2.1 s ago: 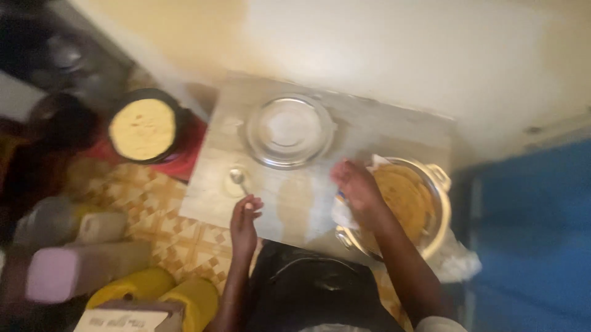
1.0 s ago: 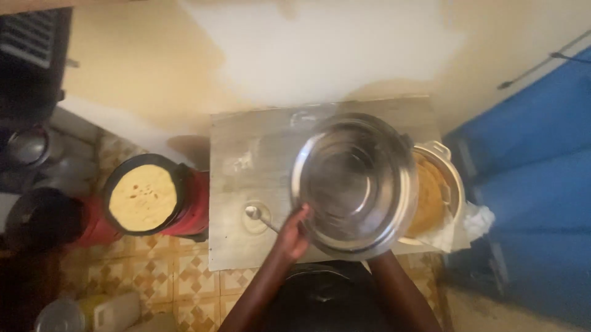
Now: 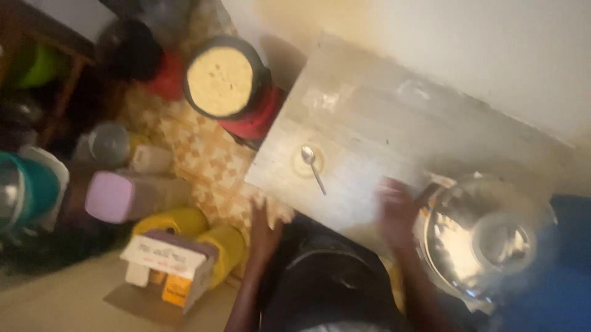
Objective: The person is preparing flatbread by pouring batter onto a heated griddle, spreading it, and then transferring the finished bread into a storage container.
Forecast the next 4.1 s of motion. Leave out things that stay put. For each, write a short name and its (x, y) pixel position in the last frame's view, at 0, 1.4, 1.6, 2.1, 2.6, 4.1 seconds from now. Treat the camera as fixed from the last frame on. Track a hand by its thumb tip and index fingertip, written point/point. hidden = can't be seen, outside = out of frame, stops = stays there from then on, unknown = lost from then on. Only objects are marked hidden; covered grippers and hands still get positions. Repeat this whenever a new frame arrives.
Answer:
metal spoon: (314, 168) (226, 72) (223, 76) (158, 72) (222, 76) (203, 68)
pale round flatbread: (220, 81) (197, 70) (190, 64) (158, 62) (196, 59) (190, 64)
left hand: (280, 220)/(265, 200) (197, 85)/(193, 58) (184, 69)/(182, 51) (142, 74)/(162, 62) (197, 63)/(186, 54) (186, 67)/(178, 56)
right hand: (400, 196)/(398, 187) (234, 87)/(235, 100) (231, 84)/(233, 91) (169, 91)/(171, 84) (227, 80)/(232, 87) (211, 96)/(215, 82)

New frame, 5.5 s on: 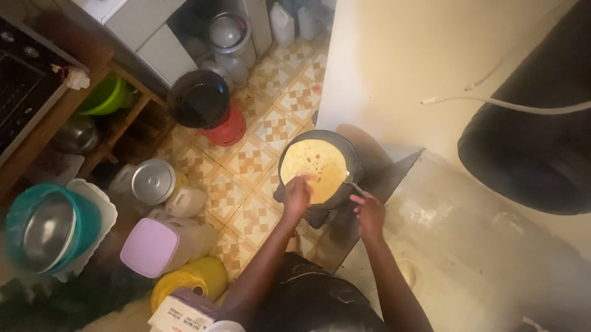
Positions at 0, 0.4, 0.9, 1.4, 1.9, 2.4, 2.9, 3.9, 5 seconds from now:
metal spoon: (354, 185) (343, 178) (342, 182) (342, 187) (308, 211) (347, 197) (321, 184) (335, 179) (317, 211)
pale round flatbread: (314, 171) (312, 173) (325, 148) (308, 180) (308, 182) (310, 174) (309, 174) (307, 173) (311, 187)
left hand: (297, 175)/(309, 174) (257, 240)/(263, 232) (252, 243)/(263, 240) (244, 258)/(254, 253) (253, 292)/(252, 288) (244, 308)/(243, 307) (245, 288)/(245, 284) (246, 287)/(248, 287) (250, 300)/(247, 294)
right hand: (368, 199)/(361, 193) (345, 178)/(344, 182) (347, 173)/(348, 186) (346, 207)/(348, 198) (318, 225)/(314, 211) (351, 214)/(350, 204) (330, 204)/(328, 192) (334, 174)/(339, 185) (330, 231)/(325, 217)

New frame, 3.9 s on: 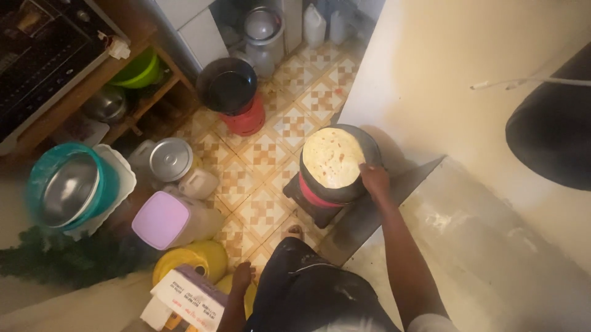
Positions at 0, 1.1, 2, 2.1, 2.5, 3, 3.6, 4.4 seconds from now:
metal spoon: (360, 167) (337, 196) (363, 172) (361, 171) (363, 172) (365, 174) (345, 194) (354, 197)
pale round flatbread: (333, 158) (334, 173) (335, 162) (336, 165) (359, 142) (332, 166) (331, 170) (337, 176)
left hand: (253, 266)/(254, 267) (255, 279)/(253, 274) (252, 269)/(251, 268) (253, 268)/(253, 267) (252, 272)/(254, 272) (249, 264)/(254, 268) (251, 280)/(252, 284) (245, 291)/(249, 291)
right hand: (361, 161)/(362, 174) (348, 217)/(344, 203) (364, 171)/(363, 185) (360, 166)/(366, 188) (375, 164)/(376, 185) (368, 199)/(369, 182) (349, 214)/(352, 199) (355, 206)/(351, 211)

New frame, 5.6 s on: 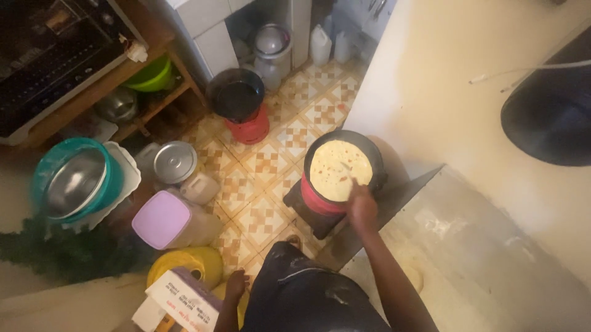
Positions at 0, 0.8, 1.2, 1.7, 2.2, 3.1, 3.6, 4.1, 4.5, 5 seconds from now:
metal spoon: (349, 172) (343, 178) (365, 196) (367, 172) (365, 183) (342, 191) (370, 172) (366, 182) (333, 188) (368, 186)
left hand: (245, 275)/(247, 274) (248, 283)/(248, 285) (246, 292)/(245, 296) (242, 276)/(244, 280) (252, 297)/(247, 292) (250, 285)/(248, 284) (249, 280)/(249, 284) (250, 285)/(247, 281) (248, 283)/(247, 284) (242, 296)/(243, 295)
right hand: (353, 194)/(354, 178) (351, 195)/(351, 185) (368, 214)/(370, 202) (376, 187)/(371, 190) (372, 186)/(363, 193) (355, 203)/(348, 205) (380, 189)/(375, 190) (366, 206)/(374, 190) (342, 207)/(342, 192) (370, 209)/(375, 194)

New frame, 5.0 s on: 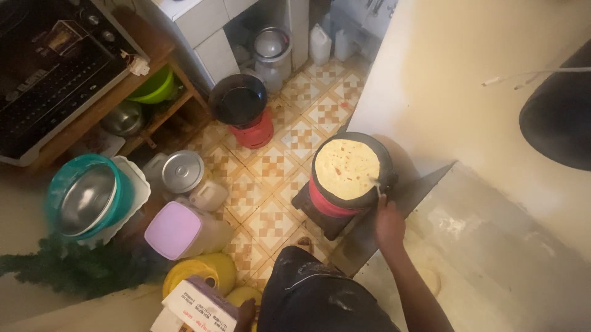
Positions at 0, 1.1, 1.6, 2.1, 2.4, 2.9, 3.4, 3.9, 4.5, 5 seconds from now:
metal spoon: (377, 186) (337, 191) (390, 182) (354, 170) (366, 170) (379, 163) (375, 171) (371, 179) (354, 186) (358, 201)
pale round flatbread: (347, 169) (345, 173) (349, 168) (333, 168) (339, 164) (344, 162) (356, 139) (346, 169) (350, 169) (352, 179)
left hand: (256, 301)/(257, 300) (259, 306)/(255, 298) (253, 272)/(255, 267) (309, 178)/(319, 176) (330, 162)/(339, 165) (290, 192)/(298, 189) (246, 275)/(245, 267) (258, 278)/(261, 278) (260, 301)/(256, 291) (261, 302)/(260, 297)
right hand: (380, 210)/(384, 194) (347, 202)/(343, 201) (402, 196)/(397, 199) (361, 191)/(363, 191) (376, 182)/(374, 181) (383, 159)/(381, 163) (374, 149)/(377, 156) (378, 201)/(381, 187) (358, 201)/(356, 189) (364, 223)/(362, 206)

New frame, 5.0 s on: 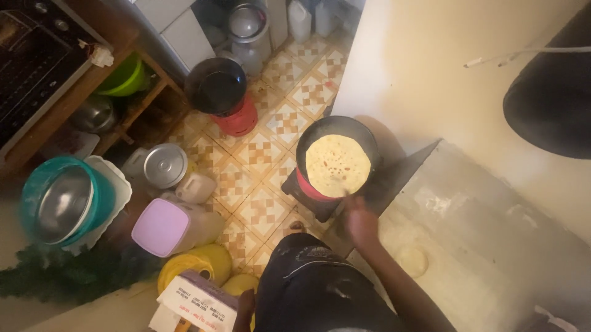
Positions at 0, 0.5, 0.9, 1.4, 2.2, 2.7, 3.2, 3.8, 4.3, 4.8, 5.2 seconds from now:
round steel lid: hidden hidden hidden outside outside outside outside (265, 267) (234, 310) (233, 293) (247, 285)
metal spoon: (344, 190) (359, 175) (326, 177) (369, 197) (469, 309) outside outside outside (408, 166) (371, 179) (372, 181)
pale round flatbread: (338, 166) (335, 156) (334, 159) (338, 157) (338, 157) (338, 157) (338, 157) (338, 157) (338, 157) (339, 159) (337, 150)
left hand: (255, 291)/(254, 287) (245, 275)/(247, 275) (252, 291)/(249, 289) (249, 271)/(250, 271) (330, 280)/(332, 283) outside outside (313, 305)/(309, 296) (241, 329)/(231, 322) (244, 303)/(238, 297) (262, 289)/(254, 286)
right hand: (351, 212)/(349, 195) (360, 201)/(366, 179) (338, 202)/(336, 183) (374, 223)/(367, 219) outside outside outside outside (422, 178)/(418, 187) (380, 194)/(373, 196) (387, 203)/(382, 190)

